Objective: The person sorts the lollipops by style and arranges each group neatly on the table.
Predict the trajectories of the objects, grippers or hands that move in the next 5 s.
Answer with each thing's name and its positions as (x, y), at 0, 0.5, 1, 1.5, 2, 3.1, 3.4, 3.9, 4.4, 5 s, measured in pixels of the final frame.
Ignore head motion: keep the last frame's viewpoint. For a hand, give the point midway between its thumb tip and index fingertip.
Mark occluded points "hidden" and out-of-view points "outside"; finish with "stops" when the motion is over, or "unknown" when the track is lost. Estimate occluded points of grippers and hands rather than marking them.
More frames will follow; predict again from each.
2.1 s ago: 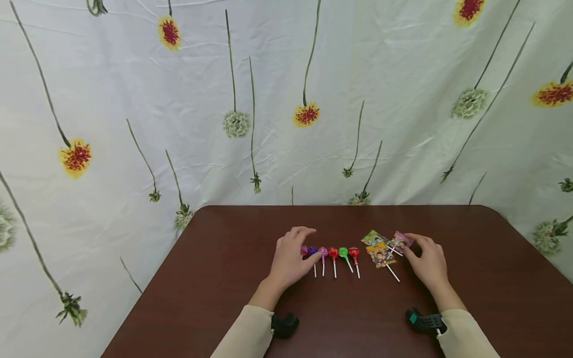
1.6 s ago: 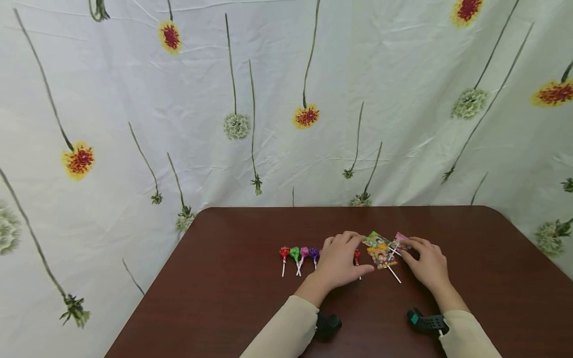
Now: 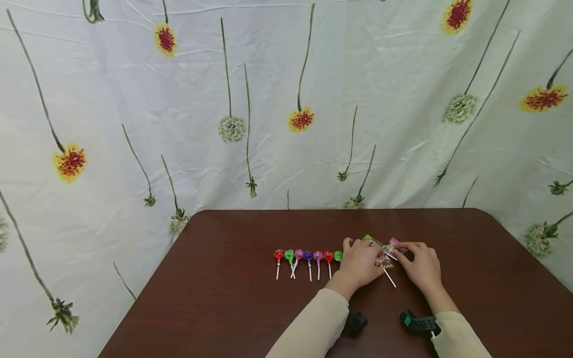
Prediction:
flat lollipop in orange wrapper: (381, 262) (372, 260) (349, 263) (315, 289) (293, 302) (286, 302) stops
flat lollipop in pink wrapper: (396, 247) (396, 247) (396, 247) (396, 247) (396, 247) (395, 251) (396, 251) (406, 243) (390, 236) (350, 248)
left hand: (371, 262) (362, 261) (337, 266) (305, 291) (284, 306) (277, 302) stops
right hand: (384, 250) (383, 251) (383, 252) (383, 252) (383, 253) (381, 251) (384, 250) (394, 242) (377, 236) (336, 248)

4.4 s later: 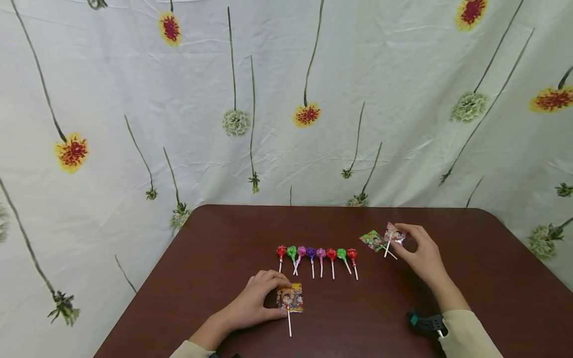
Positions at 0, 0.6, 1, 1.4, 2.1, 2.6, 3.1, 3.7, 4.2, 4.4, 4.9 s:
flat lollipop in pink wrapper: (394, 235) (354, 246) (332, 267) (319, 285) (315, 297) stops
right hand: (381, 234) (340, 246) (319, 267) (306, 285) (301, 300) (300, 300) (302, 284) (336, 245) (356, 233) (358, 235) (358, 240)

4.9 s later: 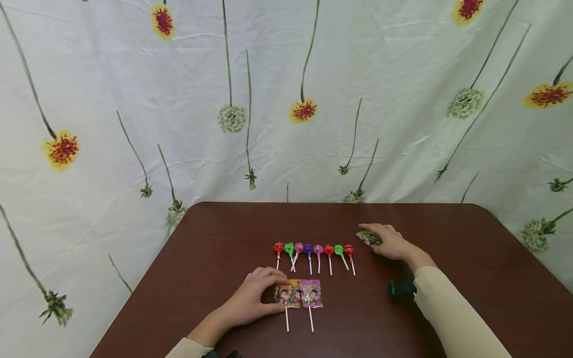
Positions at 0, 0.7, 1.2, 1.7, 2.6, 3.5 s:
flat lollipop in green wrapper: (370, 238) (369, 240) (370, 242) (368, 250) (340, 294) (334, 294)
right hand: (354, 236) (353, 238) (354, 241) (353, 249) (323, 292) (318, 287)

